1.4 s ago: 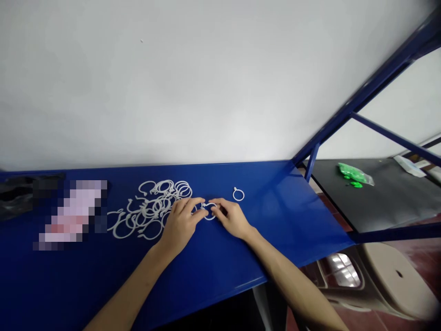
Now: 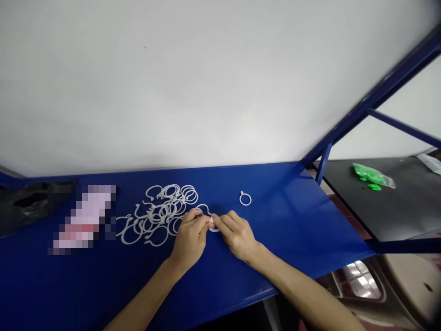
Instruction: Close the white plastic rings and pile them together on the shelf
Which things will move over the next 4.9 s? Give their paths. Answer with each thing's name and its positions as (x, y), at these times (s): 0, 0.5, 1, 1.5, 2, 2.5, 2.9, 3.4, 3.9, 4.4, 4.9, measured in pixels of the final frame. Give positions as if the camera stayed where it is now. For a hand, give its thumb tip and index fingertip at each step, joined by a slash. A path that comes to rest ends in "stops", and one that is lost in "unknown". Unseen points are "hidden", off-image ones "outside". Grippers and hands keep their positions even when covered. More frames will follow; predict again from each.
white plastic ring: (214, 224) (214, 218) (222, 212) (241, 194) stops
white plastic ring: (202, 211) (202, 211) (202, 211) (213, 210) (213, 211) (211, 217) (216, 209) (243, 194) stops
white plastic ring: hidden hidden hidden hidden (211, 221) (205, 231) (212, 217) (214, 211) (214, 213) (215, 221) (216, 223)
left hand: (206, 218)/(211, 226) (206, 215)/(210, 220) (212, 217)/(211, 205) (210, 217)/(213, 215) (206, 209)/(205, 201) (208, 213)/(212, 209) (215, 223)/(215, 224) (213, 221)/(215, 222) (216, 224)/(218, 224) (209, 216)/(213, 217) (210, 219)/(217, 218)
right hand: (219, 225)/(211, 215) (218, 219)/(212, 221) (226, 207)/(219, 204) (248, 190)/(247, 185) (219, 215)/(214, 206) (215, 221)/(210, 221) (222, 208)/(219, 205) (246, 190)/(243, 187) (219, 212)/(215, 207) (217, 221)/(214, 218) (219, 221)/(214, 224)

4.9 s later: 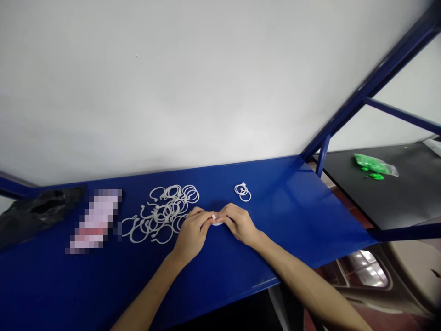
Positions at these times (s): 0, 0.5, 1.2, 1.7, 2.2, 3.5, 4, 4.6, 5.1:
white plastic ring: (216, 220) (244, 192) (242, 190) (242, 190) hidden hidden hidden hidden hidden
white plastic ring: hidden (197, 200) (216, 210) (214, 219) (235, 193) (243, 191) (243, 191) hidden hidden
white plastic ring: hidden hidden (208, 207) (207, 208) (209, 208) (211, 218) (211, 220) (238, 193) (241, 196)
white plastic ring: hidden (198, 193) (198, 193) (198, 193) (198, 193) (198, 193) (198, 193) (198, 193) (209, 203)
left hand: (211, 216)/(217, 215) (198, 207)/(198, 206) (213, 215)/(212, 214) (209, 215)/(211, 217) (213, 217)/(217, 206) (207, 213)/(209, 209) (205, 216)/(210, 211) (200, 208)/(203, 201) (206, 212)/(209, 211)
right hand: (219, 218)/(214, 221) (246, 186)/(246, 183) (223, 211)/(215, 202) (220, 218)/(214, 221) (239, 189)/(235, 186) (217, 219)/(210, 217) (216, 221)/(209, 220) (244, 191)/(241, 189) (240, 194)/(235, 190)

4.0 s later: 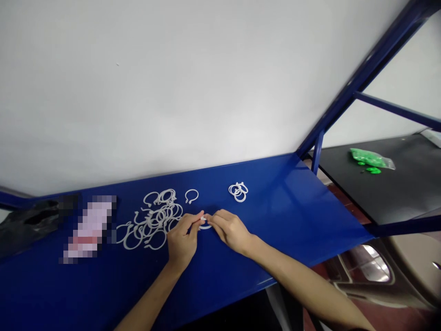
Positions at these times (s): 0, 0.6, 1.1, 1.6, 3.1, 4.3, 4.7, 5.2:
white plastic ring: (205, 222) (233, 194) (235, 197) (234, 199) hidden hidden hidden hidden
white plastic ring: (192, 196) (192, 196) (203, 206) (209, 210) (236, 194) hidden hidden hidden
white plastic ring: hidden hidden hidden hidden (210, 216) (222, 196) stops
white plastic ring: hidden hidden hidden hidden hidden (193, 214) (198, 216) (206, 218)
left hand: (199, 218)/(204, 214) (196, 211)/(199, 203) (201, 214)/(203, 213) (199, 211)/(198, 202) (204, 216)/(207, 208) (192, 213)/(194, 209) (193, 212)/(198, 206) (203, 216)/(206, 214)
right hand: (210, 223)/(203, 223) (238, 191)/(236, 190) (234, 194)/(229, 191) (213, 217)/(208, 207) (214, 213)/(211, 209) (207, 223)/(204, 209) (207, 224)/(203, 220) (210, 217)/(209, 214)

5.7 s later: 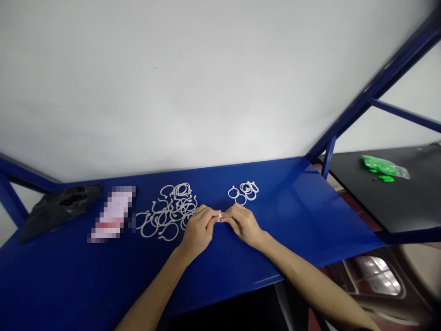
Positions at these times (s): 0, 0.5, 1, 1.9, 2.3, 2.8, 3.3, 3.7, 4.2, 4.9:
white plastic ring: (220, 218) (245, 191) (246, 188) (246, 188) (246, 188) hidden hidden hidden hidden hidden
white plastic ring: hidden hidden (205, 208) (221, 215) (219, 217) (237, 191) (239, 189) (239, 189) hidden hidden
white plastic ring: hidden hidden (197, 205) (207, 209) (209, 208) (207, 209) (208, 205) (217, 210) (220, 211) (223, 212)
left hand: (216, 214)/(221, 218) (204, 207)/(199, 202) (199, 203)/(200, 196) (213, 208)/(213, 208) (211, 212)/(217, 214) (212, 210)/(208, 204) (208, 206)/(208, 208) (209, 206)/(212, 211) (224, 224)/(220, 199) (216, 210)/(218, 208)
right hand: (224, 218)/(220, 222) (243, 190)/(242, 186) (230, 204)/(225, 199) (225, 210)/(222, 209) (223, 217)/(219, 220) (239, 186)/(236, 187) (244, 187)/(242, 185) (221, 215)/(215, 198) (224, 209)/(218, 202) (225, 207)/(228, 206)

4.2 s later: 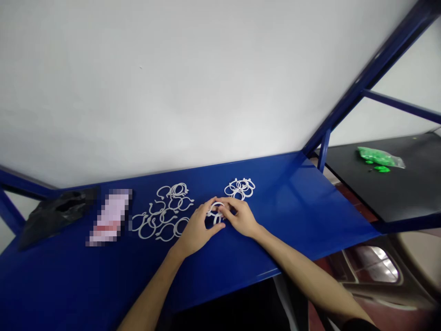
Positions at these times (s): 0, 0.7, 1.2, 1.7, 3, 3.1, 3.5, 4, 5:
white plastic ring: (216, 209) (220, 210) (215, 215) (241, 189) (238, 189) hidden hidden hidden hidden
white plastic ring: (214, 220) (214, 220) (214, 220) (211, 207) (216, 213) (215, 213) (220, 207) (226, 198) (226, 198)
white plastic ring: hidden hidden hidden hidden (185, 204) (185, 204) (186, 203) (186, 203) (214, 209)
left hand: (222, 222)/(216, 197) (213, 209)/(215, 207) (208, 210)/(212, 204) (217, 215)/(213, 207) (212, 207)/(214, 209) (209, 209)/(213, 211) (208, 206)/(212, 201) (189, 205)/(190, 201) (212, 207)/(210, 205)
right hand: (220, 207)/(215, 200) (222, 205)/(225, 204) (220, 215)/(216, 217) (241, 187)/(239, 183) (220, 212)/(215, 212) (221, 213)/(216, 215) (224, 204)/(218, 202) (240, 186)/(238, 181) (220, 207)/(218, 204)

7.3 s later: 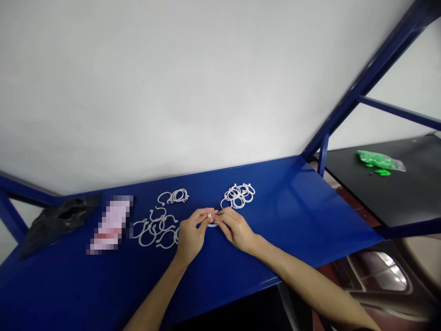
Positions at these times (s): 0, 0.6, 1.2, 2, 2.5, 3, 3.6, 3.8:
white plastic ring: (212, 220) (240, 194) (239, 195) hidden hidden hidden hidden hidden
white plastic ring: (182, 195) (182, 195) (183, 201) (213, 220) (248, 189) (243, 192) hidden hidden
white plastic ring: hidden hidden hidden (181, 200) (180, 201) (184, 208) (211, 216) (212, 219)
white plastic ring: hidden hidden hidden (177, 201) (178, 202) (181, 213) (213, 231) (213, 231)
left hand: (212, 215)/(212, 211) (199, 206)/(199, 193) (184, 203)/(186, 200) (210, 216)/(215, 215) (182, 208)/(184, 203) (188, 205)/(188, 206) (207, 211)/(210, 211) (207, 213)/(213, 212)
right hand: (218, 222)/(211, 223) (241, 193)/(237, 192) (249, 187)/(248, 186) (219, 223)/(215, 226) (248, 183)/(247, 180) (245, 191)/(245, 183) (218, 218)/(213, 212) (218, 220)/(214, 223)

